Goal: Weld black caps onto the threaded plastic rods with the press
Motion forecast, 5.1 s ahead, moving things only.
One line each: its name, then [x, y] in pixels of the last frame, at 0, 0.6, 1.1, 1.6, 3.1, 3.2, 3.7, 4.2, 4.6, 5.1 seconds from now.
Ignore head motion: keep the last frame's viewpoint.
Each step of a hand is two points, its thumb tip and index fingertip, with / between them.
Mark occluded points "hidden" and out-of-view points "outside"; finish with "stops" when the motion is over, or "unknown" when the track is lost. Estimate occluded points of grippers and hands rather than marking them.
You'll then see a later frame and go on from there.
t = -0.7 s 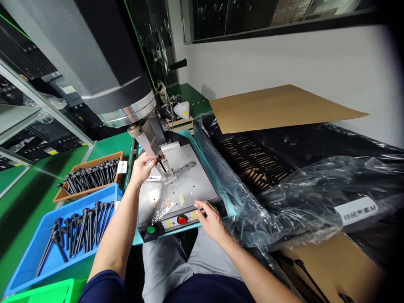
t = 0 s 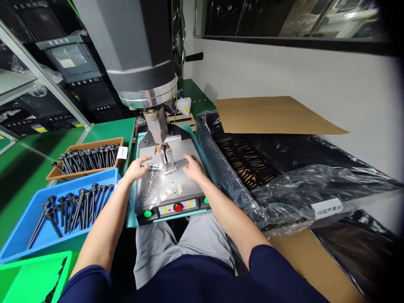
clear plastic film: [155, 182] [157, 181] [159, 174] [163, 162] [165, 161] [166, 161] [162, 160] stops
left hand: [147, 167]/[151, 159] [149, 174]/[151, 172] [151, 167]/[152, 176] [146, 152]/[144, 155] [162, 151]/[162, 148] [162, 151]/[161, 149] [161, 152]/[161, 146] [159, 152]/[154, 140] [130, 188]/[125, 181] [146, 213]/[136, 205]
right hand: [186, 168]/[184, 156] [179, 171]/[178, 161] [182, 177]/[170, 167] [185, 152]/[180, 148] [184, 148]/[182, 143] [185, 148]/[185, 143] [197, 159]/[199, 156] [200, 173]/[202, 169] [210, 192]/[213, 184] [209, 200]/[216, 187]

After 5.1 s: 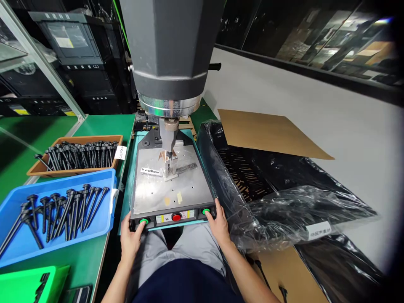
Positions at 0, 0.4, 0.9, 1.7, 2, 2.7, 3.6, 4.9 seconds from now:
black threaded rod with cap: [170, 161] [170, 161] [170, 161] [170, 161] [170, 161] [170, 159] [194, 216] [95, 205]
clear plastic film: [168, 165] [168, 165] [168, 165] [172, 176] [171, 180] [164, 179] [164, 174] [167, 160]
left hand: [142, 220]/[132, 211] [143, 222]/[132, 210] [137, 219]/[129, 215] [164, 203]/[170, 196] [168, 201]/[164, 194] [171, 190]/[165, 179] [168, 188]/[162, 178] [95, 205]/[91, 204]
right hand: [208, 210]/[216, 197] [207, 211]/[216, 197] [201, 190]/[206, 179] [190, 186]/[192, 182] unknown

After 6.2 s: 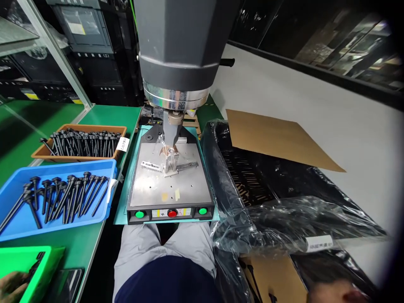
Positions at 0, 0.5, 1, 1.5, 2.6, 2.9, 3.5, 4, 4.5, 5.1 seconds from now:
clear plastic film: [168, 153] [168, 153] [168, 153] [168, 153] [168, 153] [168, 153] [168, 153] [163, 175] stops
small black cap: hidden [17, 272] [147, 210] [173, 221] [176, 216] [180, 212] [185, 207] [171, 213] [169, 171] [172, 151]
black threaded rod: hidden hidden hidden [184, 224] [186, 237] [190, 235] [193, 227] [182, 232] [171, 177] [170, 159]

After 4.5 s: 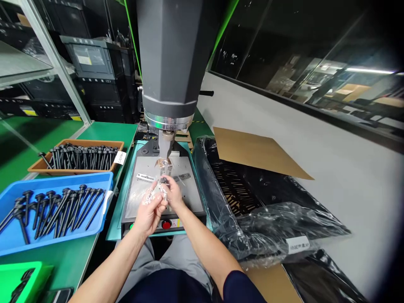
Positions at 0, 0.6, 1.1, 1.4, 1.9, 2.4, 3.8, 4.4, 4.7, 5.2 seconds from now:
clear plastic film: [158, 185] [156, 186] [158, 185] [158, 186] [161, 188] [167, 182] [168, 177] [168, 173] [166, 173] [161, 173]
small black cap: [163, 181] [167, 163] stops
black threaded rod: [166, 187] [164, 170] [164, 170] [165, 171] [165, 171] [165, 171] [165, 171] [165, 171] [165, 171] hidden
left hand: [162, 196]/[155, 183] [163, 193]/[155, 180] [162, 194]/[156, 183] [162, 196]/[156, 184] [166, 201]/[157, 187] [167, 202]/[154, 186] [160, 158]/[157, 162] [162, 154]/[156, 157] [163, 154]/[155, 157] [160, 150]/[159, 150]
right hand: [162, 185]/[162, 176] [162, 164]/[164, 157] [164, 162]/[163, 159] [164, 165]/[167, 158] [195, 168]/[187, 168] [188, 174]/[191, 168] [190, 170]/[194, 165] [190, 170]/[192, 168] [185, 167]/[183, 161] [163, 173]/[160, 163]

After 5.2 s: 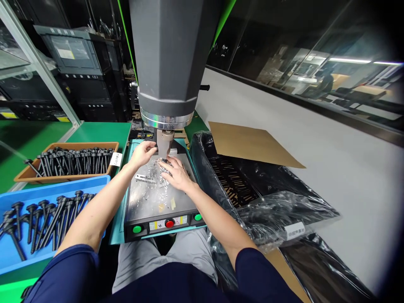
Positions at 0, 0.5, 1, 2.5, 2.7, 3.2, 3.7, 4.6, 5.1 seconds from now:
clear plastic film: [160, 173] [161, 183] [160, 185] [158, 175] [158, 174] [159, 179] [162, 180] [163, 181] [162, 176]
left hand: [158, 149]/[157, 149] [161, 168]/[164, 159] [161, 170]/[163, 158] unknown
right hand: [163, 173]/[159, 163] [164, 175]/[159, 163] [164, 177]/[159, 162] [166, 165]/[162, 156] [166, 163]/[163, 156] [165, 162]/[163, 157] [172, 159]/[166, 154] [167, 162]/[163, 158] [167, 161]/[162, 156]

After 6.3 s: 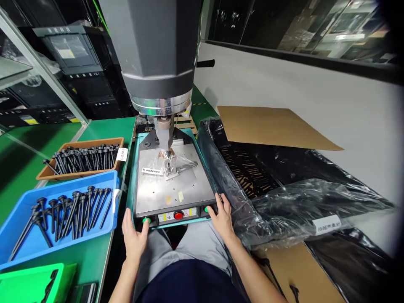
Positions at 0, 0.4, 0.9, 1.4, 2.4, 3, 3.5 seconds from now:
clear plastic film: [172, 162] [172, 162] [172, 162] [172, 162] [175, 180] [161, 180] [157, 175]
small black cap: [168, 154] [168, 154] [168, 154] [168, 154] [168, 154] [168, 154] [182, 181]
black threaded rod: [169, 162] [169, 162] [169, 162] [169, 162] [169, 162] [169, 162] [179, 191]
left hand: [145, 218]/[130, 207] [146, 218]/[134, 206] [146, 219]/[133, 207] [148, 222]/[137, 210] [162, 199]/[159, 189] [159, 192]/[155, 181] [154, 187]/[147, 177]
right hand: [210, 205]/[215, 193] [211, 208]/[216, 196] [212, 209]/[216, 196] [207, 191]/[209, 181] unknown

